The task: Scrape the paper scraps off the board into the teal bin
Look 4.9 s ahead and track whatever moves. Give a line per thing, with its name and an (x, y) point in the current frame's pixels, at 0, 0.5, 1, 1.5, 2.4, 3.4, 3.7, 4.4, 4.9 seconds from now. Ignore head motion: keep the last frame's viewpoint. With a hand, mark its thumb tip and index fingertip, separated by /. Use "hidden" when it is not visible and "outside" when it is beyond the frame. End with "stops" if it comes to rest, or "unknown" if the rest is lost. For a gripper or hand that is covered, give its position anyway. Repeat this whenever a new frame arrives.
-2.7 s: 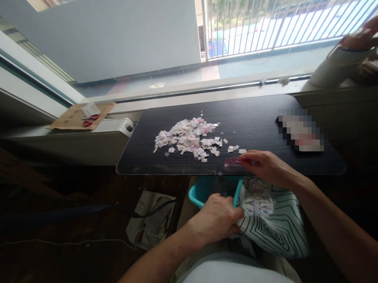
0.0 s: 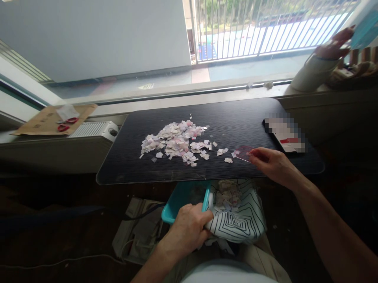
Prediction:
pink transparent protractor: (243, 153) (244, 154) (245, 153) (244, 150) (248, 148) (246, 151) (244, 151) (236, 160) (229, 173)
teal plastic bin: (186, 200) (186, 200) (186, 200) (186, 200) (186, 201) (187, 200) (186, 201) (208, 197) (216, 197)
white bag with black geometric pattern: (236, 214) (235, 214) (236, 213) (236, 213) (235, 213) (236, 213) (236, 213) (261, 221) (274, 228)
left hand: (206, 227)/(206, 227) (207, 226)/(207, 226) (207, 227)/(206, 226) (207, 226)/(207, 226) (208, 226)/(207, 226) (208, 227)/(207, 225) (208, 228)/(207, 226) (230, 234)/(226, 227) (239, 234)/(234, 226)
right hand: (247, 158)/(246, 159) (248, 158)/(248, 160) (250, 157)/(249, 159) (248, 155)/(248, 156) (250, 152)/(250, 153) (250, 154)/(250, 155) (250, 155)/(249, 156) (243, 165)/(243, 165) (238, 175)/(236, 176)

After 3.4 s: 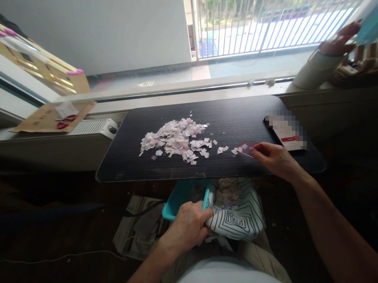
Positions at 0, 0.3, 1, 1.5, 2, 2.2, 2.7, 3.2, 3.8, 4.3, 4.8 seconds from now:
pink transparent protractor: (247, 149) (245, 150) (237, 159) (229, 172) (232, 172) (250, 147) (248, 152) (251, 149) (250, 172) (240, 152) (231, 148)
teal plastic bin: (187, 198) (187, 198) (209, 195) (216, 195) (215, 195) (202, 196) (189, 199) (191, 197) (193, 196) (190, 197) (184, 199)
white bag with black geometric pattern: (236, 211) (236, 211) (261, 220) (274, 227) (272, 226) (256, 219) (239, 215) (242, 213) (246, 213) (242, 213) (235, 210)
left hand: (208, 225)/(207, 223) (208, 225)/(207, 224) (229, 232)/(226, 225) (239, 232)/(234, 225) (236, 232)/(232, 225) (225, 228)/(221, 224) (210, 224)/(209, 223) (212, 224)/(211, 222) (214, 224)/(212, 222) (212, 226)/(211, 224) (207, 224)/(206, 222)
right hand: (251, 152)/(251, 154) (251, 153)/(250, 154) (244, 164)/(244, 164) (239, 174)/(237, 175) (241, 173)/(240, 173) (255, 152)/(254, 151) (256, 153)/(255, 155) (257, 152)/(256, 153) (258, 175)/(258, 178) (247, 156)/(245, 155) (237, 151)/(236, 153)

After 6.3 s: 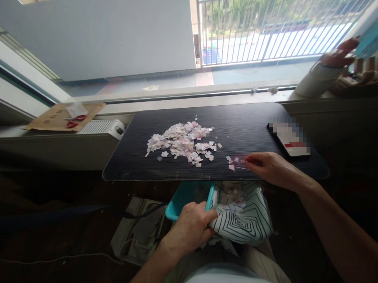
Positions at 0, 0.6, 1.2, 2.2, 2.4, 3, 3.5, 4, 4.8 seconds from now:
pink transparent protractor: (239, 162) (245, 155) (244, 172) (231, 178) (228, 163) (226, 154) (231, 152) (228, 156) (230, 159)
teal plastic bin: (190, 200) (189, 200) (192, 200) (211, 197) (209, 197) (176, 203) (174, 202) (175, 202) (177, 201)
white bag with black geometric pattern: (240, 214) (240, 214) (244, 214) (266, 222) (265, 222) (224, 214) stops
left hand: (211, 227)/(211, 225) (211, 225)/(210, 224) (214, 227)/(213, 225) (235, 230)/(231, 222) (230, 231)/(226, 223) (197, 228)/(196, 228) (194, 226)/(194, 226) (194, 223)/(195, 223) (196, 220)/(197, 222)
right hand: (244, 163)/(245, 168) (252, 159)/(251, 160) (252, 176)/(252, 179) (242, 181)/(239, 183) (236, 168)/(233, 166) (234, 158)/(232, 155) (236, 156)/(235, 154) (235, 159)/(233, 158) (238, 162)/(235, 161)

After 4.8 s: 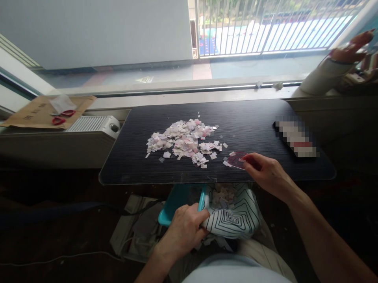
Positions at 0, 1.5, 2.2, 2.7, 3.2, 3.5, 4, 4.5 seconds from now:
pink transparent protractor: (237, 160) (242, 157) (235, 157) (237, 166) (230, 176) (233, 175) (252, 162) (244, 152)
teal plastic bin: (182, 204) (184, 204) (190, 202) (211, 199) (213, 200) (212, 200) (208, 199) (188, 201)
white bag with black geometric pattern: (230, 213) (232, 214) (242, 217) (267, 224) (271, 225) (271, 225) (264, 221) (238, 211)
left hand: (203, 223)/(204, 225) (204, 224)/(205, 226) (215, 228)/(212, 226) (237, 233)/(231, 226) (238, 234)/(233, 227) (239, 232)/(233, 225) (233, 230)/(229, 226) (211, 222)/(209, 221)
right hand: (246, 163)/(243, 162) (249, 160)/(247, 160) (242, 162)/(239, 160) (248, 171)/(245, 171) (241, 177)/(238, 179) (245, 177)/(241, 178) (260, 170)/(257, 166) (253, 157)/(250, 155)

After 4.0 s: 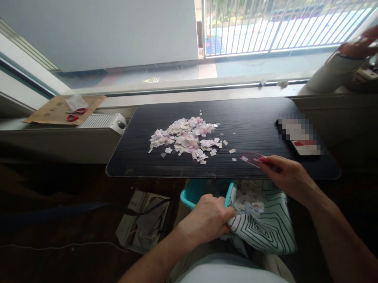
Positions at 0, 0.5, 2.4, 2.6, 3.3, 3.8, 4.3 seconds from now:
pink transparent protractor: (251, 159) (243, 149) (215, 141) (225, 138) (226, 138) (226, 140) (222, 144)
teal plastic bin: (207, 194) (187, 195) (169, 196) (170, 200) (194, 221) (180, 210) (182, 202)
white bag with black geometric pattern: (261, 218) (236, 207) (213, 200) (215, 198) (239, 208) (228, 209) (230, 210)
pile of paper scraps: (185, 137) (185, 137) (185, 138) (189, 141) (195, 140) (192, 139) (189, 137)
left hand: (230, 225)/(225, 221) (208, 216)/(207, 215) (192, 209)/(189, 210) (194, 214)/(193, 212) (221, 234)/(221, 236) (208, 233)/(205, 233) (205, 224)/(204, 222)
right hand: (259, 167)/(257, 164) (252, 154)/(250, 153) (222, 145)/(222, 145) (230, 146)/(231, 144) (236, 144)/(230, 142) (235, 145)/(231, 143) (231, 149)/(229, 148)

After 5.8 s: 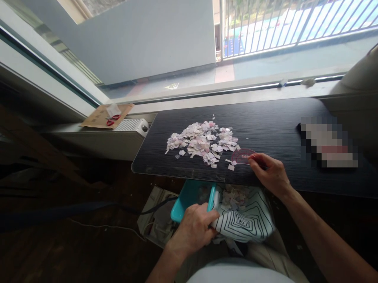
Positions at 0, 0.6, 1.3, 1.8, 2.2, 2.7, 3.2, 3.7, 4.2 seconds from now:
pink transparent protractor: (243, 156) (243, 162) (250, 158) (248, 170) (247, 171) (219, 153) (228, 147) (221, 158) (236, 160)
teal plastic bin: (193, 200) (192, 199) (193, 199) (192, 200) (192, 200) (186, 202) stops
white bag with black geometric pattern: (242, 216) (240, 214) (241, 214) (240, 212) (241, 213) (234, 213) stops
left hand: (215, 224)/(214, 224) (213, 222)/(214, 222) (214, 222)/(213, 223) (213, 222)/(213, 222) (212, 222)/(213, 223) (208, 224)/(208, 225) (209, 225)/(208, 226) stops
right hand: (251, 160)/(249, 159) (253, 168)/(251, 166) (259, 164)/(256, 162) (257, 176)/(254, 175) (257, 177)/(255, 177) (227, 158)/(225, 158) (232, 156)/(232, 157) (230, 160)/(228, 161) (243, 163)/(242, 163)

